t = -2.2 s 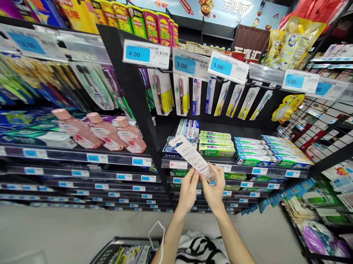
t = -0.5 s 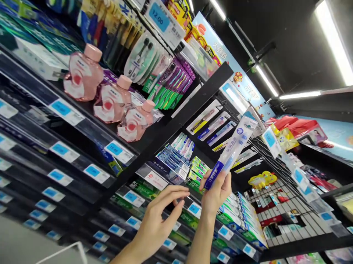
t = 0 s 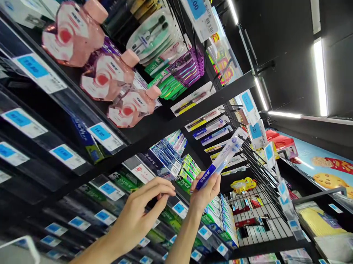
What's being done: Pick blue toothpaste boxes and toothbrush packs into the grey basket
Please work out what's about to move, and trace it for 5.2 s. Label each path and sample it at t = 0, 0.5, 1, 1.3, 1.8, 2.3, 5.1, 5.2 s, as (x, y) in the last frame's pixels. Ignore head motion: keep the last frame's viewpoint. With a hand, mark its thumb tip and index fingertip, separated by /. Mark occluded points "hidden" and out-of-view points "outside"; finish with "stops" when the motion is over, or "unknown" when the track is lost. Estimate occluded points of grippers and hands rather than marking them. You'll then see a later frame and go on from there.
blue and white toothbrush pack: (222, 159) (226, 157) (218, 143) (214, 135) (218, 137) stops
left hand: (169, 193)/(175, 198) (163, 184)/(167, 190) (156, 183)/(161, 189) (156, 192)/(162, 201) (151, 206)/(161, 212) (147, 213)/(155, 202) unknown
right hand: (217, 173)/(210, 180) (220, 166)/(212, 171) (216, 147)/(211, 146) (213, 138)/(209, 137) (208, 145)/(208, 146) (164, 187)/(173, 176) outside outside

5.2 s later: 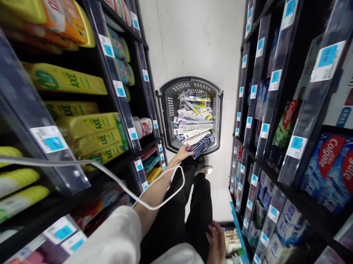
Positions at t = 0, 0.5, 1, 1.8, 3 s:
dark blue toothpaste box: (201, 145) (213, 192) outside hidden hidden
left hand: (195, 153)/(193, 151) (197, 182)/(207, 178) (247, 237)/(252, 222) unknown
right hand: (215, 228)/(215, 223) (220, 203)/(227, 199) outside outside unknown

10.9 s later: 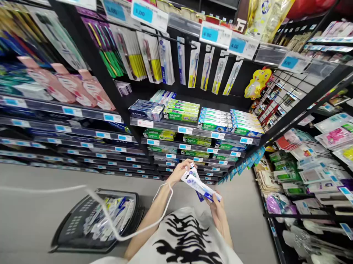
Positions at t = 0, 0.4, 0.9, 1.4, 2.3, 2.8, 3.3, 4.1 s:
blue and white toothbrush pack: (197, 180) (198, 182) (199, 199) (204, 190) (205, 164) (206, 163) (205, 163) (202, 164)
blue and white toothbrush pack: (202, 188) (213, 180) (208, 193) (214, 190) (215, 166) (215, 164) (214, 164) (212, 165)
left hand: (192, 168)/(187, 171) (191, 163)/(187, 166) (198, 172)/(198, 170) (202, 174)/(204, 172) (207, 182)/(201, 167) (207, 180)/(202, 167) (205, 180)/(200, 167) (203, 181)/(198, 167)
right hand: (214, 194)/(215, 194) (222, 190)/(218, 190) (205, 203)/(210, 196) (207, 198)/(209, 194) (209, 171)/(210, 169) (209, 169)/(210, 166) (208, 169)/(208, 165) (207, 169)/(207, 165)

